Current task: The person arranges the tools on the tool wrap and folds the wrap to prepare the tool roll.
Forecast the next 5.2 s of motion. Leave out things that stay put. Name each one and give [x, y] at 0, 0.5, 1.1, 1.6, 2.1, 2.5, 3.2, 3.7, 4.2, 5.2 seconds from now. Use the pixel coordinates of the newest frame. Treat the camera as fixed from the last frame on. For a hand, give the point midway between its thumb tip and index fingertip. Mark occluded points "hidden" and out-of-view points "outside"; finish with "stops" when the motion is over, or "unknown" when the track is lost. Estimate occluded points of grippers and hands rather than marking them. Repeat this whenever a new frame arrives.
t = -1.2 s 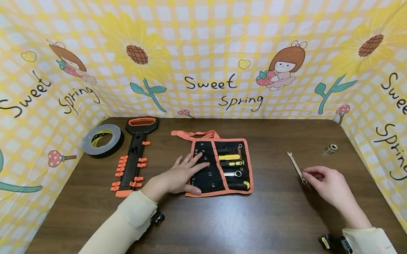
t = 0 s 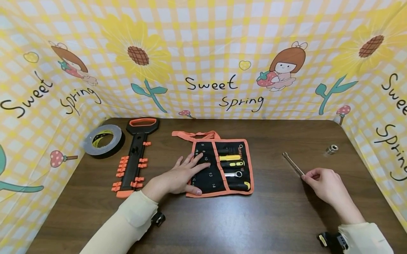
small silver combination wrench: [294, 166] [294, 164] [286, 157] [274, 153] [260, 150] [249, 148] [237, 146] [229, 146] stops
right hand: [296, 177] [298, 171] [291, 160] [280, 155] [265, 151] [254, 148] [242, 145] [234, 144] stops

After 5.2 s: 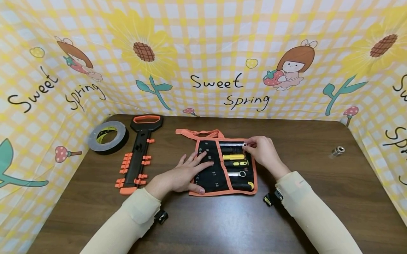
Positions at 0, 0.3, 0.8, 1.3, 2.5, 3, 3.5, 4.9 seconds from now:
left hand: [204, 176] [204, 176] [204, 175] [204, 175] [197, 175] [195, 189] [193, 189] [193, 178]
right hand: [237, 145] [233, 145] [228, 143] [226, 144] [244, 169] [240, 183] [240, 187] [241, 183]

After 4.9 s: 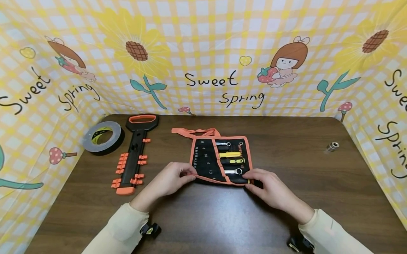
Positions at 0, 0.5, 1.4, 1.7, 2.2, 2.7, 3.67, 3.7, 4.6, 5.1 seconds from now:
left hand: [189, 177] [189, 173] [190, 168] [189, 168] [192, 173] [193, 173] [190, 173] [190, 173] [190, 168] [189, 166]
right hand: [237, 180] [236, 177] [236, 172] [236, 171] [236, 169] [235, 175] [236, 172] [236, 172] [236, 171] [236, 167]

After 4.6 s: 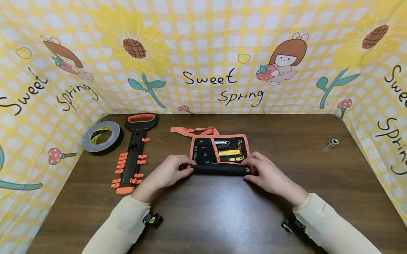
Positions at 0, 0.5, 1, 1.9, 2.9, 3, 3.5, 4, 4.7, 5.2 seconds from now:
left hand: [189, 167] [189, 165] [188, 163] [189, 157] [188, 151] [188, 150] [190, 151] [190, 151] [192, 154] [192, 150]
right hand: [235, 170] [235, 166] [236, 164] [236, 157] [236, 152] [236, 152] [236, 150] [233, 152] [231, 150] [232, 148]

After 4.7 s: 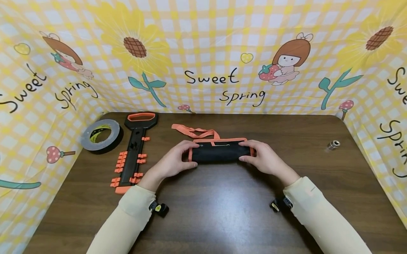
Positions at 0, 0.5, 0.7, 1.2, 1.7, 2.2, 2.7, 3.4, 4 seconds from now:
black tool wrap with orange trim: [220, 152] [221, 151] [220, 150] [220, 148] [220, 147] [220, 145] stops
left hand: [193, 153] [192, 150] [192, 149] [192, 144] [191, 142] [191, 139] [191, 137] [197, 138] [198, 139]
right hand: [232, 150] [233, 148] [232, 147] [232, 145] [232, 140] stops

